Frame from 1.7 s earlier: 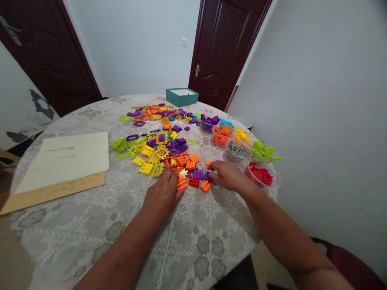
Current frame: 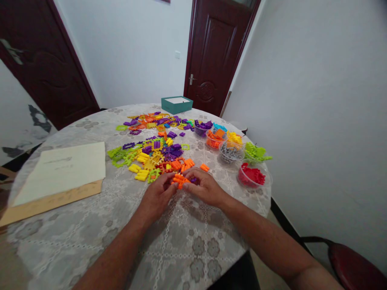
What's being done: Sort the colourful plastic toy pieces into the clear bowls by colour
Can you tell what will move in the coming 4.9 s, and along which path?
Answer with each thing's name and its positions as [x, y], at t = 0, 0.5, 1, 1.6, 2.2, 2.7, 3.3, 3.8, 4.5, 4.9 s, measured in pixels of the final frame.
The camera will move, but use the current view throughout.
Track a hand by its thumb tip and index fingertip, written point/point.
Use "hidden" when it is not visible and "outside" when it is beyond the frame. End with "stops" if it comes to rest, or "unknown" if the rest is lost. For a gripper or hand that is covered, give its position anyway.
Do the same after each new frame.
orange ribbed block: [178, 180] [192, 151] hidden hidden hidden hidden hidden hidden hidden hidden
orange ribbed block: [183, 182] [194, 151] hidden hidden hidden hidden hidden hidden hidden hidden
orange ribbed block: [204, 168] [204, 168] [204, 168] [204, 168] [204, 168] [204, 168] [205, 164] [200, 170] [181, 181] [174, 177]
left hand: [179, 183]/[180, 175] [173, 175]/[172, 173] [172, 178]/[173, 178] [169, 178]/[170, 177] [175, 184]/[175, 182] [175, 185]/[177, 184] [175, 185]/[177, 186] [176, 187]/[178, 188] [181, 184]/[179, 183] [176, 177]/[173, 178]
right hand: [183, 185]/[186, 183] [191, 155]/[191, 150] [223, 131]/[224, 128] [213, 137]/[209, 137] [226, 128]/[224, 129] [207, 167]/[204, 162] [205, 166]/[205, 161] [199, 172]/[200, 171] [180, 189]/[178, 186] [194, 166]/[186, 159]

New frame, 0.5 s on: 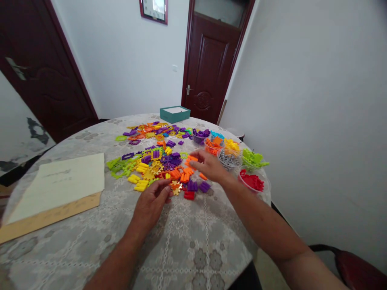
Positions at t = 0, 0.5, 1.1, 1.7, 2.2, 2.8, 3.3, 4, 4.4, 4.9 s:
orange ribbed block: [203, 176] [203, 176] [203, 176] [203, 176] [203, 176] [204, 172] [199, 178] [180, 191] [174, 187] [170, 185]
left hand: [172, 185]/[172, 182] [172, 188]/[173, 188] [169, 188]/[170, 187] [174, 194]/[174, 192] [175, 195]/[177, 194] [175, 195]/[177, 196] [176, 197]/[178, 197] [180, 193]/[178, 193] [176, 187]/[172, 188] [173, 185]/[171, 184]
right hand: [190, 163]/[190, 159] [220, 138]/[221, 136] [210, 145]/[206, 145] [223, 136]/[221, 137] [206, 175]/[202, 170] [204, 174]/[204, 169] [198, 181]/[199, 179] [180, 198]/[177, 195] [193, 174]/[185, 168] [193, 172]/[193, 170]

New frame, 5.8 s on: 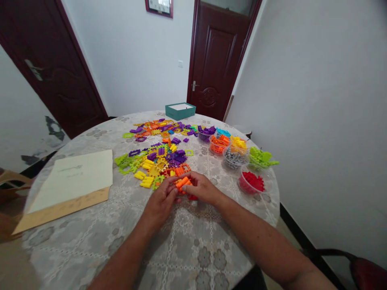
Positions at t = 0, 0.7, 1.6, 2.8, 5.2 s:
orange ribbed block: [189, 175] [189, 175] [188, 178] [220, 138] hidden
left hand: [182, 187]/[182, 178] [172, 189]/[176, 186] [174, 193]/[177, 189] [174, 192]/[177, 191] [166, 188]/[168, 183]
right hand: [181, 189]/[179, 180] [222, 133]/[221, 127] [188, 183]/[185, 175] [222, 140]/[218, 136] [230, 140]/[233, 141]

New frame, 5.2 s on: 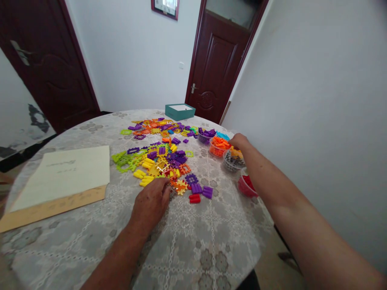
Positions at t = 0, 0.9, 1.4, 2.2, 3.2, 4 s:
red gear piece: hidden hidden hidden hidden [182, 172] [186, 183]
left hand: [168, 187]/[170, 183] [165, 186]/[167, 180] [165, 183]/[167, 179] [164, 179]/[159, 172] stops
right hand: [230, 143]/[233, 144] [198, 167]/[194, 166] [188, 173]/[188, 173] [182, 184]/[182, 184] [193, 188]/[186, 183] [189, 187]/[187, 184]

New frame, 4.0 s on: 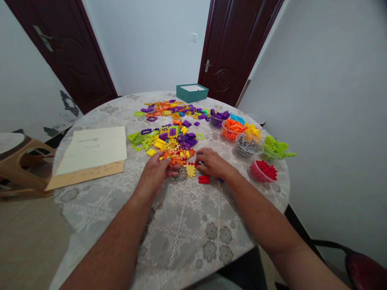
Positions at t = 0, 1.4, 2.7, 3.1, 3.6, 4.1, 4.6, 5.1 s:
red gear piece: [195, 164] [273, 149] hidden hidden hidden hidden hidden hidden
orange gear frame: [180, 160] [180, 160] [209, 132] [242, 115] hidden hidden hidden hidden
red ribbed block: [204, 180] [204, 180] [204, 180] [204, 180] [204, 180] [204, 180] [204, 177] [254, 159]
left hand: [172, 159]/[167, 150] [174, 158]/[169, 150] [180, 158]/[178, 153] [177, 158]/[177, 156] [178, 158]/[178, 158] [175, 159]/[176, 157] [181, 166]/[183, 161] [180, 172]/[179, 159]
right hand: [198, 168]/[195, 165] [282, 153]/[275, 148] [214, 134]/[213, 128] [245, 117]/[245, 114] [244, 125]/[243, 124] [244, 122]/[241, 121] [203, 183]/[200, 177] [252, 162]/[249, 155]

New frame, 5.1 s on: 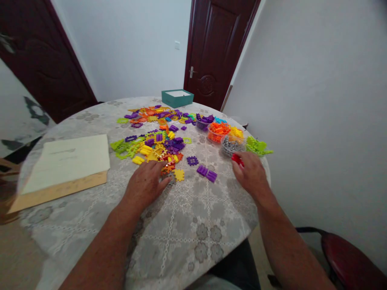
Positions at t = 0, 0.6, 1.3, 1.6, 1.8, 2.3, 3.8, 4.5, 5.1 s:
red ribbed block: [236, 159] [243, 164] hidden hidden hidden hidden hidden hidden hidden
purple ribbed blocks: [207, 173] [207, 173] [206, 172] [202, 169] [200, 171] [207, 172] [194, 172] [196, 170] [204, 140]
left hand: [168, 177]/[166, 165] [156, 177]/[156, 167] [169, 187]/[170, 178] [169, 187]/[171, 180] [171, 188]/[174, 182] [178, 189]/[181, 182] [202, 176]/[196, 172] [198, 175]/[197, 176] [179, 170]/[182, 160]
right hand: [234, 162]/[232, 155] [246, 165]/[243, 160] [207, 178]/[209, 174] [201, 171]/[201, 164] [198, 174]/[197, 169] [208, 162]/[205, 164] [201, 169]/[194, 161] [198, 169]/[194, 162] [204, 140]/[202, 136]

